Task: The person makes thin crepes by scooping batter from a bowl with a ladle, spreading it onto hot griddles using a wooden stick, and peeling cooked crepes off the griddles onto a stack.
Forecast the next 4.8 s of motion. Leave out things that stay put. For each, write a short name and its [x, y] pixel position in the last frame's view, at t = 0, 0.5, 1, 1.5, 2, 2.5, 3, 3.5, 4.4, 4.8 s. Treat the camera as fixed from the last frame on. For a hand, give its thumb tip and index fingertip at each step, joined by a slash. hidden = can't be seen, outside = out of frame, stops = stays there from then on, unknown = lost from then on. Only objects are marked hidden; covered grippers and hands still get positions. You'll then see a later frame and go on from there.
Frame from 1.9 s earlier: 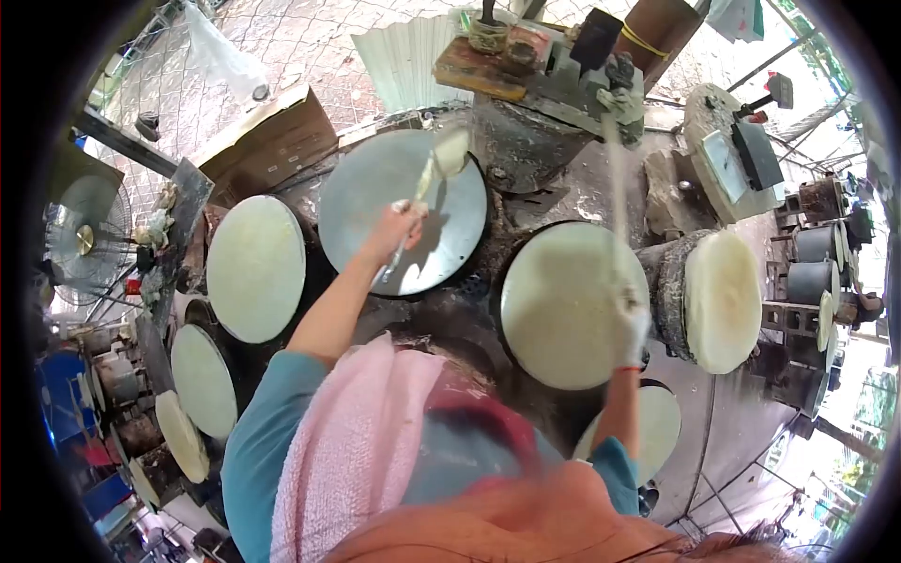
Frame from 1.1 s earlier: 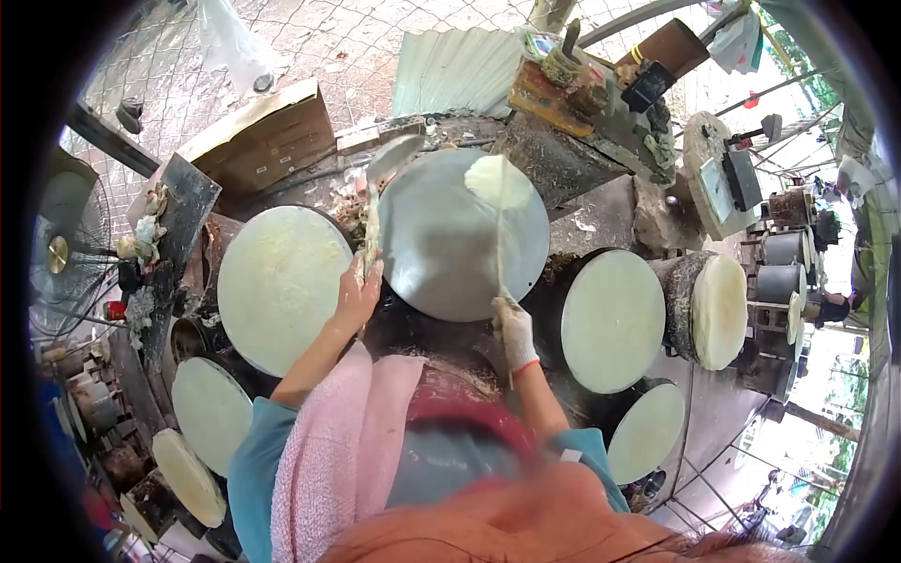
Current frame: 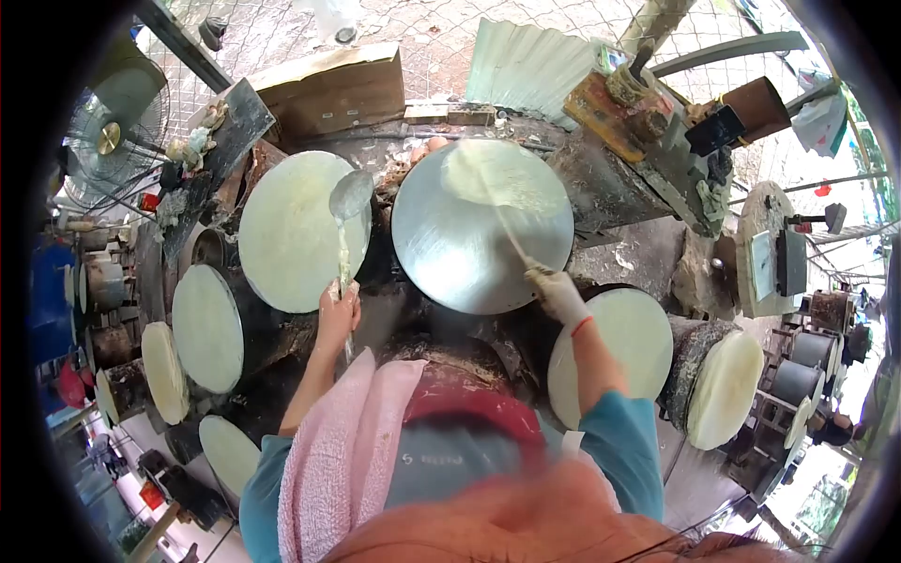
metal ladle: [343, 246] [342, 265] [373, 222] [394, 295] [297, 254] [299, 270] [310, 325] [319, 320] [347, 312] [376, 309]
long wooden spreading stick: [507, 228] [482, 239] [532, 239] [503, 310] [424, 257] [477, 277] [514, 272] [507, 302] [524, 320] [532, 319]
left hand: [355, 283]/[355, 291] [353, 297]/[353, 307] [371, 250]/[363, 252] [363, 333]/[359, 328] [293, 297]/[298, 289] [305, 316]/[310, 314] [330, 363]/[334, 361] [335, 358]/[340, 357] [359, 353]/[363, 354] [386, 345]/[388, 352]
right hand: [535, 276]/[531, 272] [536, 275]/[530, 269] [553, 269]/[550, 259] [523, 346]/[518, 332] [408, 286]/[408, 293] [463, 325]/[461, 329] [512, 326]/[509, 332] [522, 333]/[522, 324] [535, 340]/[524, 351] [539, 342]/[534, 351]

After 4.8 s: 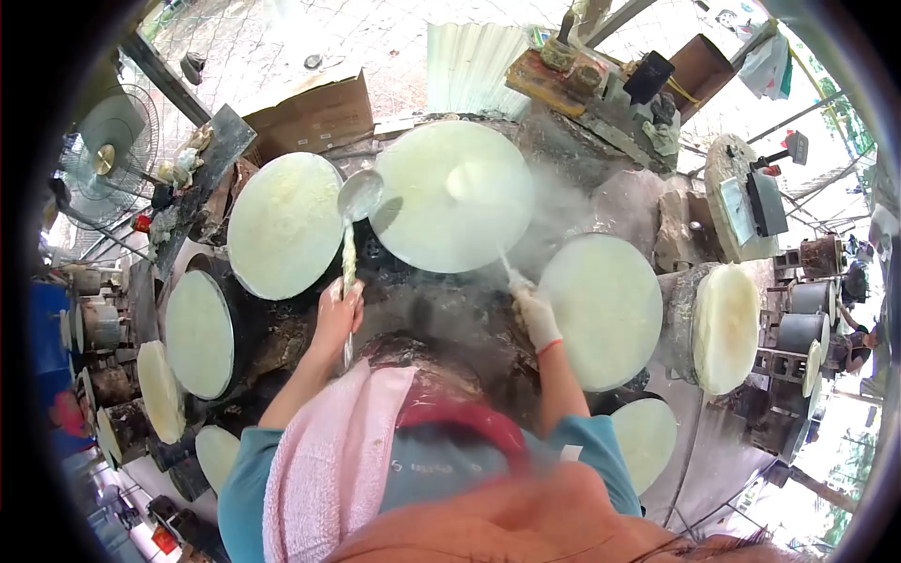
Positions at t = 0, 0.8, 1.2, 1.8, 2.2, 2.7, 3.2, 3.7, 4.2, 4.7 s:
metal ladle: [349, 246] [391, 212] [382, 217] [416, 247] [544, 391] [319, 388] [191, 403] [212, 457] [190, 421] [190, 415]
long wooden spreading stick: [504, 260] [464, 270] [402, 268] [476, 352] [582, 451] [482, 353] [272, 293] [202, 283] [331, 171] [314, 161]
left hand: [360, 281]/[363, 290] [396, 230]/[395, 233] [388, 221]/[386, 226] [383, 244]/[396, 262] [509, 386]/[524, 406] [311, 403]/[332, 410] [197, 418]/[207, 415] [224, 478]/[229, 470] [200, 447]/[202, 437] [199, 441]/[203, 430]
right hand: [515, 281]/[513, 293] [460, 297]/[457, 294] [410, 298]/[403, 304] [468, 400]/[476, 392] [536, 492]/[543, 483] [500, 416]/[511, 398] [298, 341]/[306, 324] [242, 300]/[237, 272] [324, 210]/[338, 198] [313, 205]/[319, 197]

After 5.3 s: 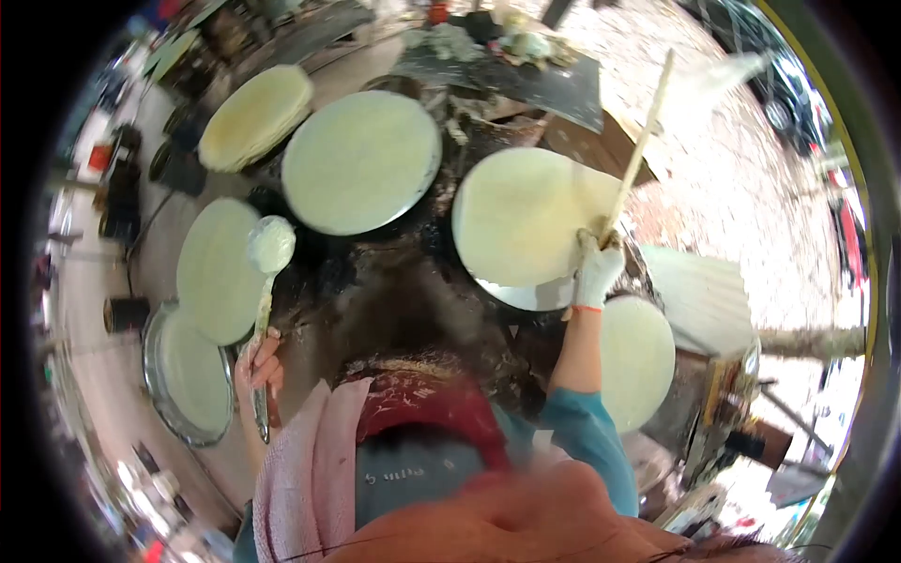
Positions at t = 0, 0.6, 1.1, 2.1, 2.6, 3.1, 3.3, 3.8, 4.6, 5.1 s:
metal ladle: [263, 305] [178, 397] [168, 425] [166, 417] [154, 427] [157, 434] [153, 427] [145, 392] [142, 375] [197, 388]
long wooden spreading stick: [633, 166] [169, 148] [159, 98] [194, 178] [158, 329] [146, 281] [130, 246] [147, 59] [276, 132] [219, 299]
thin round crepe: [532, 215] [292, 207] [248, 150] [249, 120] [249, 120] [249, 120] [249, 120] hidden hidden hidden
thin round crepe: [220, 270] [220, 270] [220, 270] [220, 270] [220, 270] [217, 273] [205, 255] [194, 119] [252, 121] [252, 120]
left hand: [252, 336]/[270, 333] [187, 416]/[193, 409] [175, 438]/[178, 430] [171, 434]/[173, 423] [158, 439]/[162, 433] [160, 444]/[165, 440] [158, 438]/[162, 432] [148, 403]/[152, 397] [145, 390]/[148, 389] [195, 395]/[196, 393]
right hand: [583, 233]/[597, 228] [225, 204]/[224, 181] [181, 114]/[187, 103] [220, 161]/[218, 154] [179, 337]/[176, 310] [174, 300]/[173, 281] [156, 266]/[155, 249] [151, 84]/[164, 72] [263, 109]/[275, 99] [240, 366]/[243, 352]

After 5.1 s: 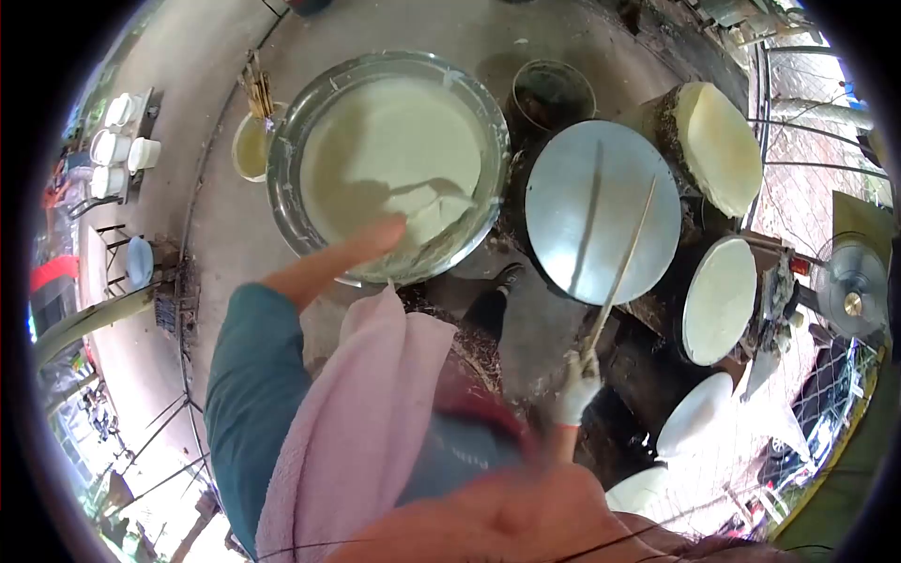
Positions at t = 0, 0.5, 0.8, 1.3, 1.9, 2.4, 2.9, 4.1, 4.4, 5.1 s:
metal ladle: [408, 225] [397, 262] [399, 325] [258, 289] [557, 228] [655, 233] [590, 164] [504, 211] [508, 239] [499, 254]
long wooden spreading stick: [621, 274] [476, 325] [435, 354] [554, 349] [615, 326] [670, 281] [649, 257] [646, 238] [646, 219] [647, 220]
left hand: [397, 228]/[397, 224] [392, 273]/[393, 286] [392, 324]/[401, 340] [258, 290]/[270, 309] [557, 219]/[561, 243] [652, 256]/[640, 253] [582, 219]/[576, 206] [508, 272]/[510, 256] [525, 288]/[519, 293] [515, 290]/[503, 290]
right hand: [576, 354]/[587, 342] [478, 399]/[490, 384] [448, 425]/[449, 409] [489, 426]/[509, 407] [568, 387]/[581, 373] [646, 335]/[652, 325] [636, 305]/[630, 299] [669, 280]/[661, 272] [678, 269]/[669, 262] [681, 247]/[671, 243]

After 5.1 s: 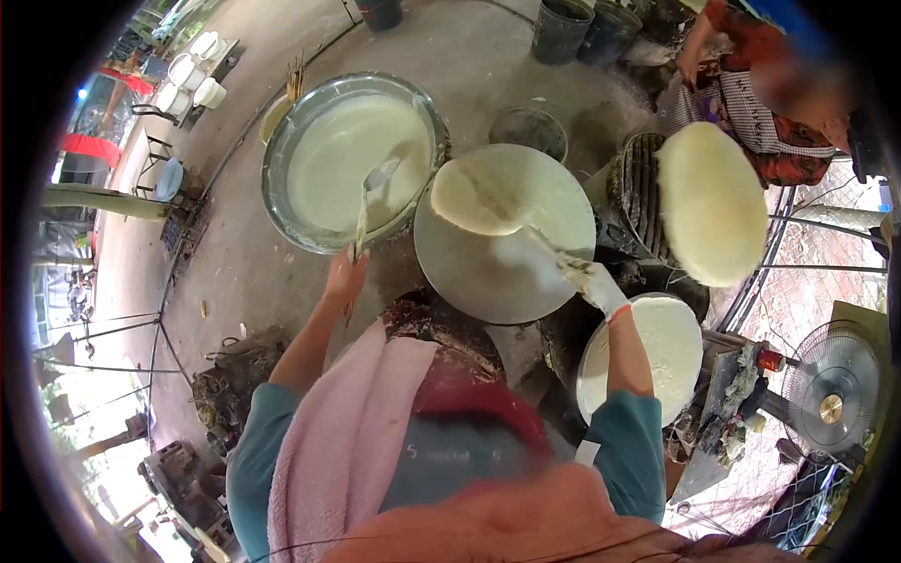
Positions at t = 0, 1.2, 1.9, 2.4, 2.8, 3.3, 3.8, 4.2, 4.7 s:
metal ladle: [362, 221] [303, 199] [317, 242] [338, 272] [335, 281] [401, 270] [501, 249] [467, 269] [554, 378]
long wooden spreading stick: [532, 236] [412, 224] [509, 272] [500, 314] [563, 245] [530, 322] [513, 325] [441, 326] [519, 377]
left hand: [365, 254]/[360, 255] [292, 252]/[295, 242] [308, 300]/[310, 290] [331, 317]/[329, 312] [332, 325]/[331, 326] [386, 317]/[381, 319] [506, 254]/[499, 260] [471, 270]/[464, 273] [523, 379]/[512, 389]
right hand: [568, 271]/[561, 268] [398, 258]/[391, 265] [484, 326]/[487, 331] [502, 343]/[510, 342] [567, 280]/[588, 282] [512, 373]/[508, 366] [480, 368]/[482, 362] [444, 334]/[443, 326] [467, 426]/[480, 417]

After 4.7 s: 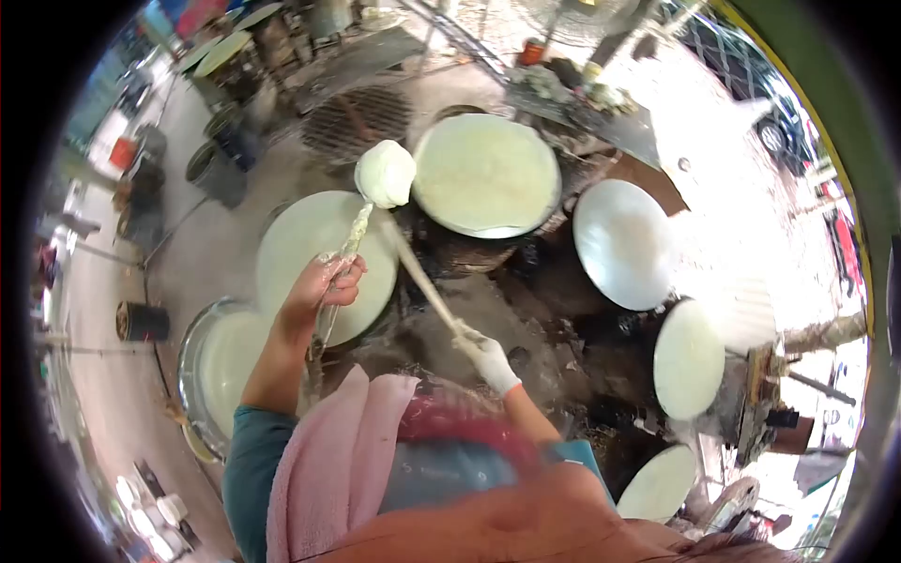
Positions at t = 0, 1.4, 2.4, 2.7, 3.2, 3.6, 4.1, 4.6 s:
metal ladle: [358, 229] [627, 185] [591, 208] [583, 211] [592, 213] [591, 268] [529, 199] [561, 232]
long wooden spreading stick: [422, 281] [657, 238] [655, 242] [660, 235] [642, 235] [657, 282] [619, 263] [644, 278]
left hand: [351, 256]/[363, 270] [618, 212]/[614, 209] [594, 237]/[590, 245] [586, 234]/[582, 240] [578, 233]/[572, 230] [570, 281]/[565, 272] [522, 234]/[519, 233] [558, 266]/[552, 267]
right hand: [460, 346]/[459, 332] [657, 283]/[653, 281] [677, 278]/[670, 280] [680, 268]/[674, 268] [672, 276]/[666, 275] [650, 309]/[643, 309] [597, 285]/[587, 289] [629, 310]/[621, 317]

